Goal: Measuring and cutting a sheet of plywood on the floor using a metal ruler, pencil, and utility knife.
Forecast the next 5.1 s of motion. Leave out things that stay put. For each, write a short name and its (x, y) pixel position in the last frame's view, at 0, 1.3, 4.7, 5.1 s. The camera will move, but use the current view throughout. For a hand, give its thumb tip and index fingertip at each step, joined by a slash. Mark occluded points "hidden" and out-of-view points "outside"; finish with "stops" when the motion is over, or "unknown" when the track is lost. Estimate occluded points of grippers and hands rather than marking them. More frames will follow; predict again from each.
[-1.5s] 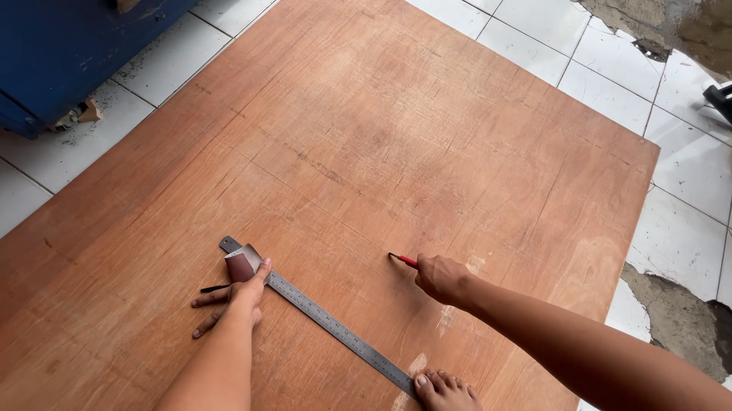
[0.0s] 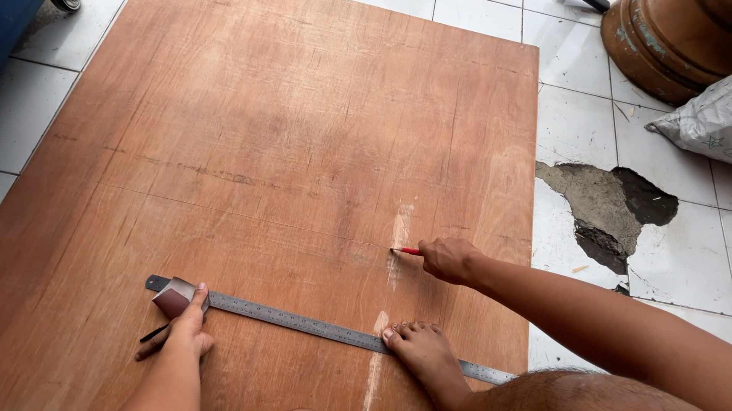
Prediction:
red utility knife: (411, 251) (468, 262) (132, 190) (214, 204)
black pencil: (156, 332) (157, 330) (187, 336) (160, 334)
curled maroon sandpaper: (175, 297) (178, 295) (209, 303) (183, 300)
left hand: (198, 283)/(166, 336) (200, 277)/(185, 328) (231, 291)/(167, 368) (204, 285)/(146, 362)
right hand: (426, 255)/(435, 261) (485, 269)/(490, 271) (142, 197)/(161, 193) (228, 211)/(241, 211)

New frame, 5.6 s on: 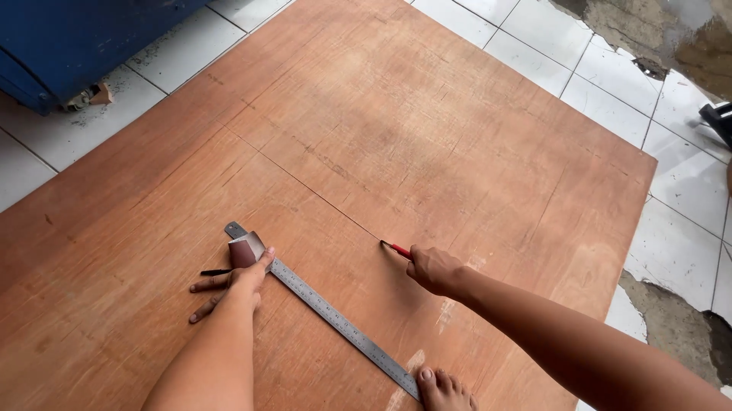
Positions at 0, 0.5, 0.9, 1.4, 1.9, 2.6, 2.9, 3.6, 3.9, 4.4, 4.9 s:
red utility knife: (400, 251) (488, 312) (533, 344) outside (632, 336) (618, 347) (603, 359) (574, 302) (379, 345) (442, 251) (394, 182)
long metal ruler: (352, 336) (352, 336) (352, 336) (352, 336) (352, 336) (352, 336) (352, 336) (352, 336) (326, 303) (400, 213) (389, 181)
black pencil: (216, 272) (229, 271) (215, 273) (201, 267) (217, 268) (228, 266) (233, 265) (225, 279) (207, 269) (205, 274) (201, 273)
curled maroon sandpaper: (246, 250) (246, 246) (233, 247) (221, 241) (231, 241) (238, 245) (240, 249) (239, 256) (232, 239) (243, 247) (241, 257)
rectangular plywood panel: (432, 148) (432, 148) (432, 148) (432, 148) (436, 147) (462, 148) (465, 153) (448, 167) stops
left hand: (276, 238)/(188, 289) (284, 239)/(236, 275) (267, 246)/(211, 285) (253, 236)/(239, 265) (269, 224)/(235, 255) (280, 240)/(215, 279) (283, 241)/(260, 270) (286, 252)/(201, 289) (243, 237)/(172, 285) (241, 249)/(173, 293) (251, 253)/(180, 288)
right hand: (410, 264)/(418, 265) (503, 329)/(504, 329) (550, 363)/(556, 365) outside (614, 336)/(612, 342) (624, 335)/(612, 334) (608, 348)/(598, 346) (558, 303)/(556, 303) (403, 339)/(414, 322) (418, 285)/(430, 268) (396, 198)/(397, 182)

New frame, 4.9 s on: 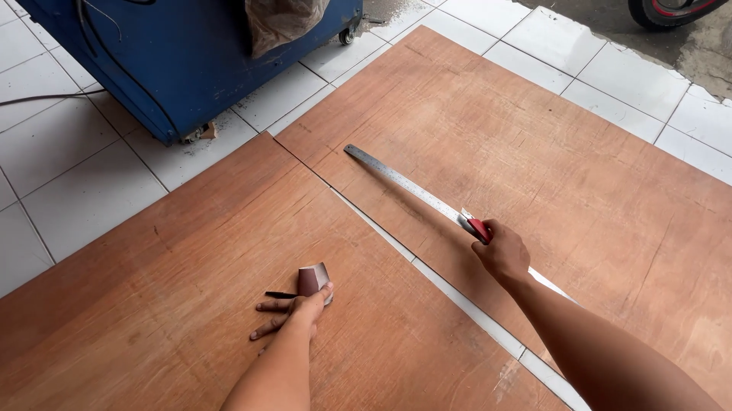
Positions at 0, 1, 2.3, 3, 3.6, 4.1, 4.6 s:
red utility knife: (478, 228) (457, 208) (440, 205) (442, 214) (418, 214) (344, 259) (344, 259)
long metal ruler: (457, 218) (428, 202) (467, 241) (469, 233) (465, 224) (444, 232) (443, 226)
black pencil: (282, 295) (318, 276) (406, 138) (393, 157) (376, 158) (393, 208) (438, 236)
curled maroon sandpaper: (313, 281) (333, 286) stops
left hand: (328, 281)/(262, 305) (292, 358)/(300, 327) (390, 136)/(399, 125) (390, 147)/(396, 135) (377, 148)/(378, 152) (378, 210)/(391, 195) (377, 222)/(382, 193)
right hand: (478, 246)/(481, 229) (452, 217)/(460, 202) (438, 208)/(447, 197) (440, 220)/(448, 206) (414, 221)/(424, 212) (397, 210)/(399, 207) (422, 231)/(437, 221)

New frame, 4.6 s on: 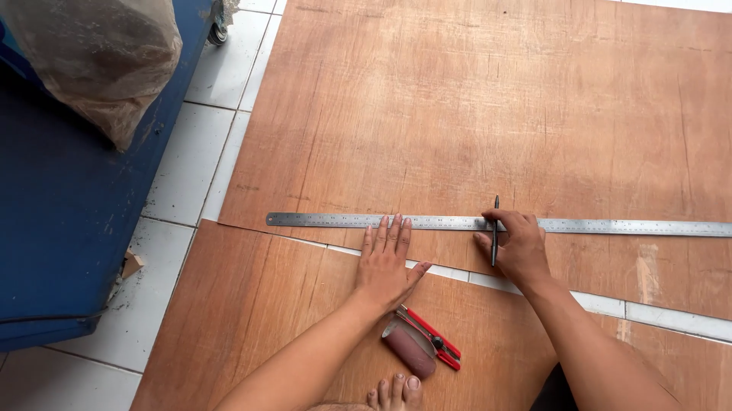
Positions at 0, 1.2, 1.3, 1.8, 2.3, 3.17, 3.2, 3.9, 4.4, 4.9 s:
long metal ruler: (509, 225) outside outside (554, 189) (502, 191) (483, 191) (484, 191) (480, 193) (481, 189) (479, 198)
black pencil: (495, 231) hidden hidden (659, 233) (525, 207) (488, 202) (489, 202) (555, 207) (582, 188) (579, 182)
rectangular plywood panel: (503, 131) (503, 131) (503, 131) (503, 131) (494, 118) (510, 102) (508, 103) (520, 102) stops
left hand: (430, 263)/(408, 223) (621, 143)/(584, 61) (589, 118)/(565, 63) (432, 192)/(401, 183) (284, 179)/(225, 174) (281, 159)/(253, 160) (278, 159)/(254, 160) (277, 158)/(261, 166) (289, 156)/(257, 166) (295, 154)/(259, 164)
right hand: (476, 236)/(484, 215) outside outside (638, 212)/(610, 216) (496, 207)/(511, 185) (460, 198)/(476, 190) (460, 197)/(475, 189) (521, 213)/(535, 195) (562, 168)/(567, 154) (555, 165)/(541, 165)

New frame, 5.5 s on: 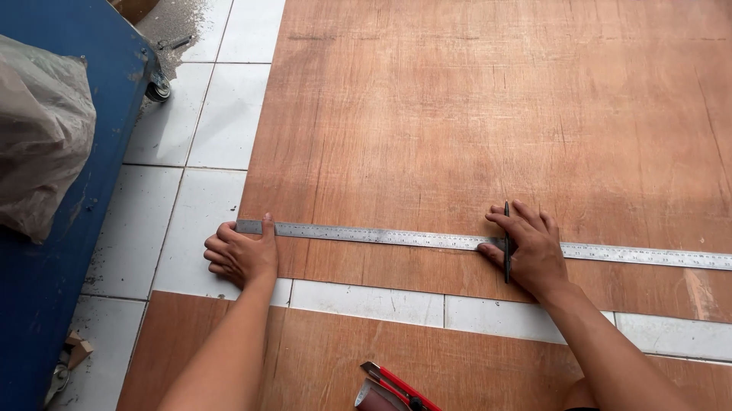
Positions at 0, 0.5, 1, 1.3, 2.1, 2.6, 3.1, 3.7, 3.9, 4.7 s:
long metal ruler: (486, 243) (486, 244) (491, 245) (491, 245) (477, 249) (462, 254) (465, 254) (465, 251) (456, 250) (436, 253)
black pencil: (507, 242) (507, 246) (513, 251) (512, 250) (505, 258) (487, 263) (484, 261) (488, 272) (542, 286) (674, 302)
left hand: (270, 218)/(232, 227) (270, 214)/(230, 226) (269, 216)/(230, 227) (267, 217)/(230, 228) (261, 217)/(224, 233) (240, 215)/(206, 230) (239, 217)/(206, 229) (238, 216)/(205, 233) (236, 217)/(203, 237) (218, 224)/(193, 242)
right hand: (480, 245)/(487, 216) (476, 252)/(488, 222) (486, 251)/(495, 237) (485, 249)/(494, 235) (478, 256)/(489, 247) (462, 260)/(476, 250) (458, 261)/(474, 252) (469, 260)/(471, 253) (525, 274)/(524, 265) (656, 284)/(655, 277)

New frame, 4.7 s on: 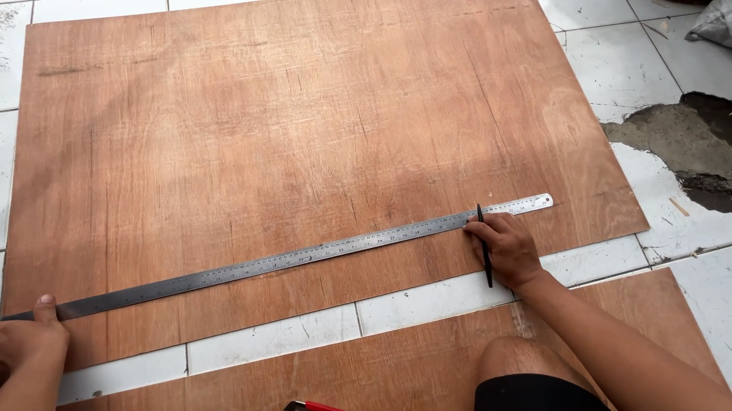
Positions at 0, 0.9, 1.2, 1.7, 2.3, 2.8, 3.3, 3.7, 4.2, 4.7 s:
long metal ruler: (292, 259) (369, 243) (374, 241) (357, 243) (358, 242) (358, 242) (356, 241) (356, 241) (350, 245) (323, 249)
black pencil: (485, 245) (495, 248) (516, 231) (524, 221) (583, 199) (542, 190) (529, 191) (531, 193) (531, 194) (485, 231)
left hand: (41, 298)/(8, 330) (488, 246)/(471, 217) (487, 245)/(472, 212) (485, 243)/(471, 213) (485, 242)/(472, 212) (485, 240)/(472, 211) (485, 240)/(474, 210) (485, 240)/(474, 210) (488, 239)/(477, 210) (404, 263)/(376, 234)
right hand: (471, 233)/(468, 228) (482, 236)/(478, 227) (500, 220)/(499, 213) (499, 219)/(507, 206) (569, 175)/(536, 180) (501, 184)/(505, 195) (493, 187)/(496, 196) (496, 187)/(496, 194) (496, 190)/(496, 195) (454, 223)/(453, 210)

